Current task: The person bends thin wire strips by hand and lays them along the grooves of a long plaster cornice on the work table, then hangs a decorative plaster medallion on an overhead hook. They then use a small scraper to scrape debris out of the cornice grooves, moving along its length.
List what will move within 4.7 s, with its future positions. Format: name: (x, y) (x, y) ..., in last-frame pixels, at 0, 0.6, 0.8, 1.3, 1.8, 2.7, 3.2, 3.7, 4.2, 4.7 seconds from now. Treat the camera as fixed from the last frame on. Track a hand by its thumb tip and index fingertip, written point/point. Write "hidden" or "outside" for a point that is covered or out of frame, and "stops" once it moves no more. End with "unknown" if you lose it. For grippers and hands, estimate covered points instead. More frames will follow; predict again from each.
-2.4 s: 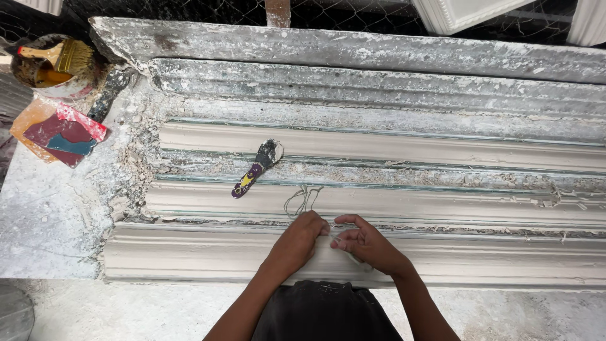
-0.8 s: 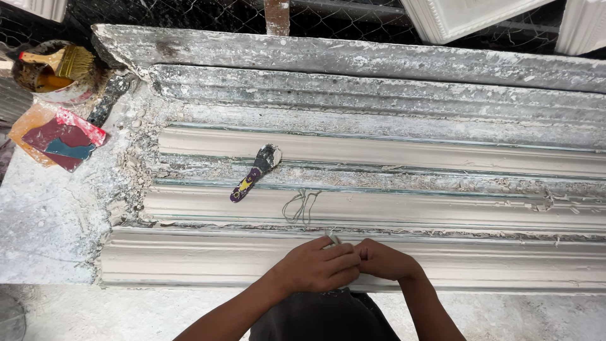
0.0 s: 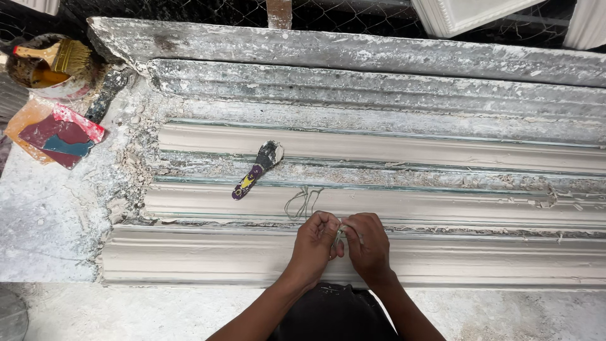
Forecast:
thin wire loop: (339, 230) (345, 224) (343, 223) (341, 228) (335, 221) (345, 229) (350, 224) (345, 227) (351, 235) (341, 225)
left hand: (337, 221)/(339, 227) (342, 229)/(342, 225) (340, 228)/(339, 222) (335, 229)/(340, 229) (333, 224)/(334, 227) (344, 233)/(341, 228) (347, 237)/(343, 225) (338, 228)/(339, 234) (344, 241)/(328, 248) (332, 228)/(335, 220)
right hand: (344, 227)/(345, 221) (347, 226)/(352, 223) (347, 227)/(348, 223) (344, 226)/(343, 219) (340, 225)/(338, 219) (352, 228)/(351, 225) (367, 220)/(365, 216) (353, 226)/(346, 228) (371, 229)/(374, 245) (361, 225)/(352, 224)

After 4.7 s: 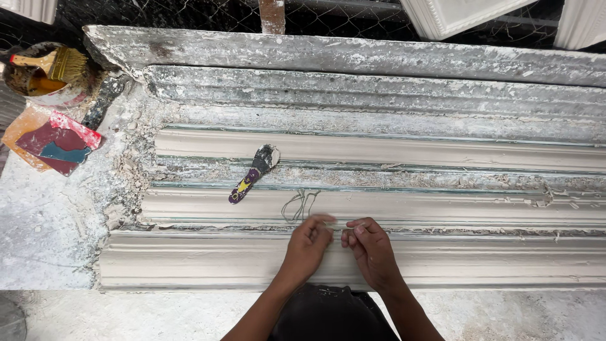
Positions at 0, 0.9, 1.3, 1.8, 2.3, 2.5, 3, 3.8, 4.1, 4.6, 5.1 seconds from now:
thin wire loop: (339, 227) (325, 223) (353, 233) (330, 225) (348, 237) (317, 231) (332, 248) (315, 245) (292, 203) (293, 201) (300, 205)
left hand: (329, 230)/(332, 222) (311, 218)/(321, 216) (338, 250)/(344, 247) (315, 221)/(325, 218) (345, 258)/(337, 259) (320, 216)/(310, 221) (320, 265)/(324, 274) (302, 254)/(298, 253) (285, 212)/(285, 213) (290, 214)/(284, 205) (292, 211)/(290, 205)
right hand: (358, 227)/(350, 227) (353, 236)/(354, 237) (366, 216)/(360, 216) (359, 232)/(361, 233) (364, 221)/(361, 222) (337, 251)/(340, 251) (344, 235)/(342, 236) (334, 230)/(333, 232) (327, 212)/(324, 205) (311, 200)/(313, 190) (349, 227)/(351, 228)

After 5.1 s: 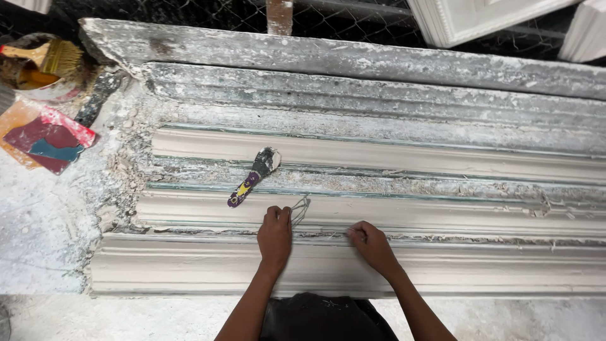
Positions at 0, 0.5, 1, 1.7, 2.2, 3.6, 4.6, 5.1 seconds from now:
bunch of thin wire loops: (300, 211) (361, 247) (505, 308) (562, 321) outside outside hidden hidden
left hand: (290, 213)/(288, 208) (342, 235)/(346, 229) (416, 278)/(425, 273) (489, 294)/(485, 292) (543, 251)/(544, 248) (464, 186)/(450, 181) (458, 248)/(446, 243) (469, 280)/(459, 269)
right hand: (347, 231)/(349, 232) (375, 256)/(372, 254) (442, 285)/(426, 274) (473, 303)/(463, 289) (515, 274)/(501, 268) outside (502, 192)/(495, 184) (499, 258)/(492, 242)

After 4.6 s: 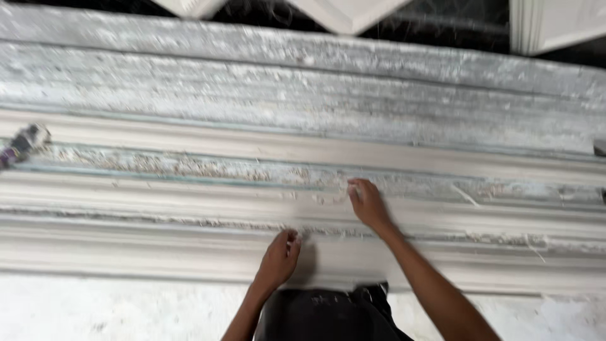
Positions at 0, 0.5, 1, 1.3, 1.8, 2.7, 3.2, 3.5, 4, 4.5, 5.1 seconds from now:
left hand: (299, 240)/(296, 235) (319, 274)/(314, 262) (280, 285)/(272, 275) (224, 307)/(218, 296) (144, 340)/(143, 334) (68, 228)/(64, 215) (71, 221)/(66, 205) (76, 221)/(68, 203) (74, 218)/(65, 201) (77, 218)/(68, 198) (64, 211)/(56, 191)
right hand: (344, 182)/(345, 174) (343, 252)/(340, 235) (344, 208)/(345, 201) (248, 231)/(246, 223) (127, 233)/(125, 227) (91, 173)/(111, 156) (81, 174)/(97, 150) (86, 174)/(101, 157) (85, 166)/(100, 155) (84, 160)/(104, 155) (59, 170)/(82, 159)

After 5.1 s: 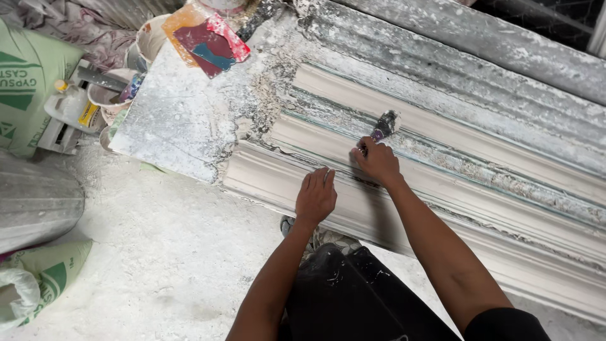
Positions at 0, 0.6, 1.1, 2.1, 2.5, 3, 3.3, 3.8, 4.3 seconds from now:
scraper with purple and yellow handle: (379, 133) (388, 149) (333, 183) (313, 174) (311, 177) (324, 180) (363, 144) (357, 134) (367, 137)
left hand: (336, 182)/(335, 163) (331, 185)/(330, 168) (331, 176)/(325, 177) (317, 182)/(300, 177) (315, 186)/(295, 182) (323, 190)/(307, 182) (342, 158)/(337, 149) (339, 145)/(338, 131) (350, 147)/(347, 139)
right hand: (346, 145)/(356, 138) (385, 166)/(391, 147) (331, 203)/(333, 183) (383, 190)/(386, 168) (378, 198)/(385, 174) (376, 201)/(385, 178) (385, 199)/(398, 176) (420, 203)/(432, 188) (419, 201)/(432, 186)

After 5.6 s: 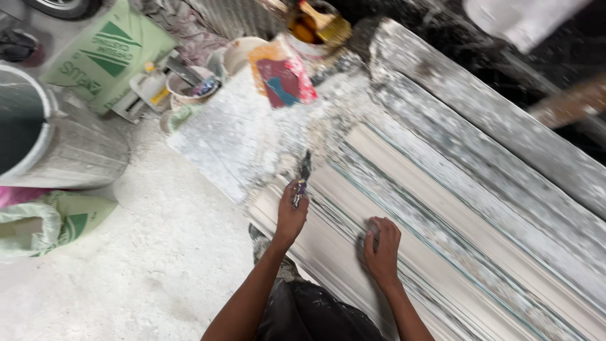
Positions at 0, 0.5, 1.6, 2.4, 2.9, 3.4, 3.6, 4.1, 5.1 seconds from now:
scraper with purple and yellow handle: (303, 178) (226, 129) (236, 127) (242, 134) (238, 132) (220, 133) (219, 134) (235, 156) (265, 165)
left hand: (307, 197)/(300, 179) (238, 146)/(222, 123) (246, 150)/(239, 127) (251, 159)/(245, 136) (245, 151)/(234, 127) (226, 141)/(223, 129) (226, 146)/(225, 133) (241, 172)/(238, 155) (223, 111)/(219, 106)
right hand: (368, 232)/(371, 217) (302, 197)/(302, 184) (298, 218)/(297, 203) (300, 219)/(298, 203) stops

